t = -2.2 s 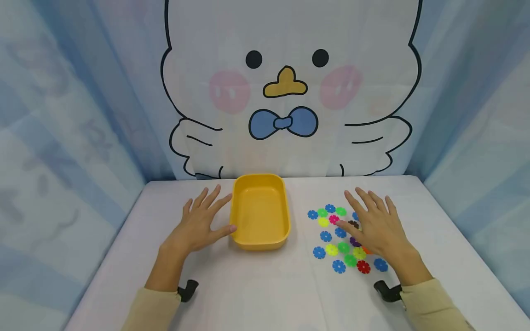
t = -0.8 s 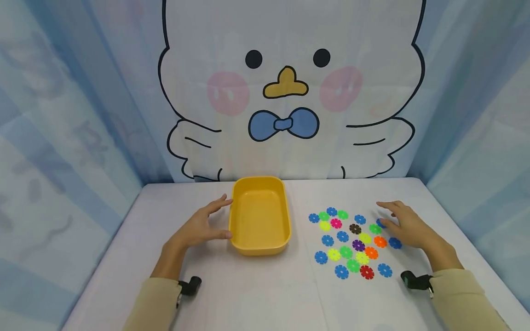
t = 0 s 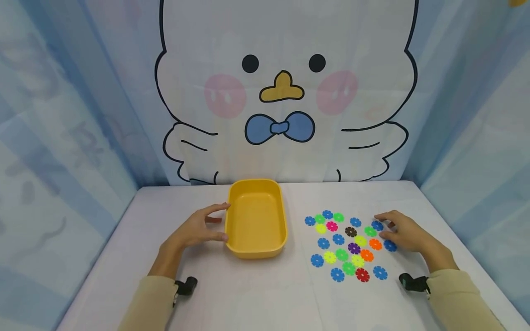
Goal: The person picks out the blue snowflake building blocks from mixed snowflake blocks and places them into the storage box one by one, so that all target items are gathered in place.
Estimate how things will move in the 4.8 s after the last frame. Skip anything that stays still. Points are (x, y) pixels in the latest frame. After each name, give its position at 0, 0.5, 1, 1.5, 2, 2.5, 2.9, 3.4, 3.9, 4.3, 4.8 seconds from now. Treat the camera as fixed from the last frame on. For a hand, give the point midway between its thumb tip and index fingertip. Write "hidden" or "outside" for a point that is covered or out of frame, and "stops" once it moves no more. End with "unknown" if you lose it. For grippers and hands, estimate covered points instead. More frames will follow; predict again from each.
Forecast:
blue snowflake block: (377, 225) (377, 226) (379, 227) (380, 227) (372, 219) (355, 210) (342, 206) (324, 201) (311, 198) (300, 195) (289, 191)
right hand: (376, 226) (375, 228) (376, 227) (376, 228) (368, 220) (352, 212) (338, 208) (321, 204) (310, 199) (297, 197) (287, 193)

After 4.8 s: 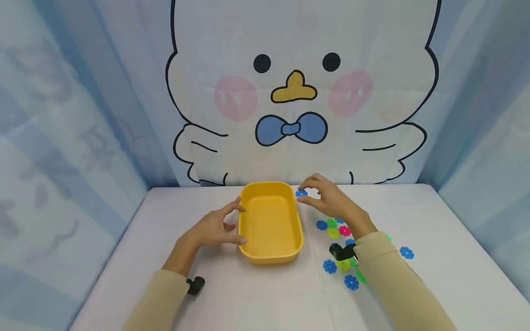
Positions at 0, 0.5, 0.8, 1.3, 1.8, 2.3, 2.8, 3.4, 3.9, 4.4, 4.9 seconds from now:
blue snowflake block: (301, 194) (290, 192) (285, 190) (273, 189) (258, 187) (257, 192) (254, 199) (252, 199) (253, 201) (256, 205) (256, 205)
right hand: (299, 196) (287, 194) (283, 192) (271, 191) (257, 189) (256, 194) (253, 199) (251, 200) (251, 202) (250, 199) (254, 202)

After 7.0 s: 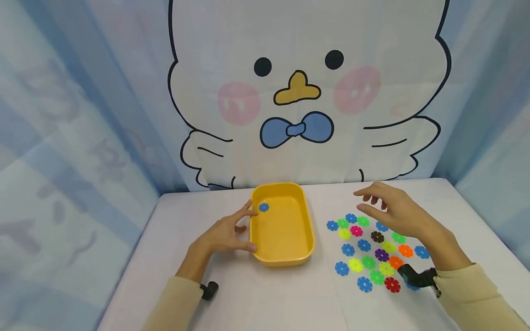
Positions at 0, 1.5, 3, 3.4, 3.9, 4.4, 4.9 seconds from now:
blue snowflake block: (422, 252) (422, 252) (422, 252) (423, 252) (427, 253) (426, 248) (403, 227)
right hand: (356, 203) (409, 233) (416, 249) (417, 251) (417, 252) (417, 250) (398, 230)

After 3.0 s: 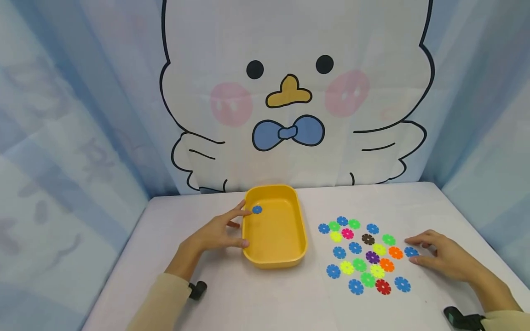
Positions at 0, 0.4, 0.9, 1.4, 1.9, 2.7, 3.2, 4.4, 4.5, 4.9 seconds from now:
blue snowflake block: (411, 252) (412, 252) (417, 254) (415, 249) (393, 227) (362, 209) (337, 200) (301, 194) (299, 193) (282, 191)
right hand: (406, 251) (407, 252) (407, 253) (407, 251) (388, 231) (357, 212) (332, 203) (299, 197) (296, 196) (281, 193)

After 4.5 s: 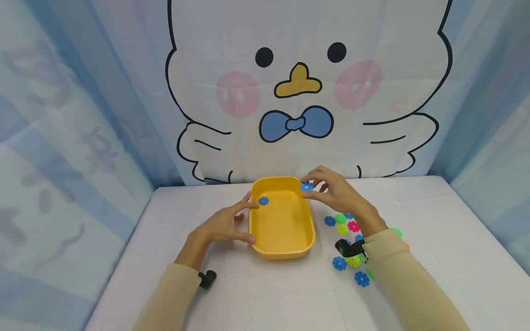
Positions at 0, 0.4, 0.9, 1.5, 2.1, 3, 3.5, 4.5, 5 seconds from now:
blue snowflake block: (307, 187) (290, 185) (276, 186) (266, 191) (263, 195) (263, 207) (266, 213) stops
right hand: (303, 190) (289, 186) (275, 187) (264, 192) (260, 197) (260, 208) (265, 203) (300, 201) (318, 198)

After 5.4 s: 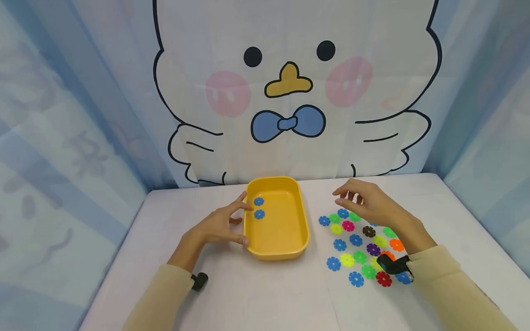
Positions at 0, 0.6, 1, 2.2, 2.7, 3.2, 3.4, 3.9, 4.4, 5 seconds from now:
blue snowflake block: (372, 221) (372, 221) (372, 221) (372, 221) (373, 222) (375, 220) (374, 220) (373, 219) (373, 219) (354, 208)
right hand: (335, 200) (355, 210) (368, 209) (374, 219) (373, 222) (373, 221) (370, 221) (369, 221) (369, 222) (353, 211)

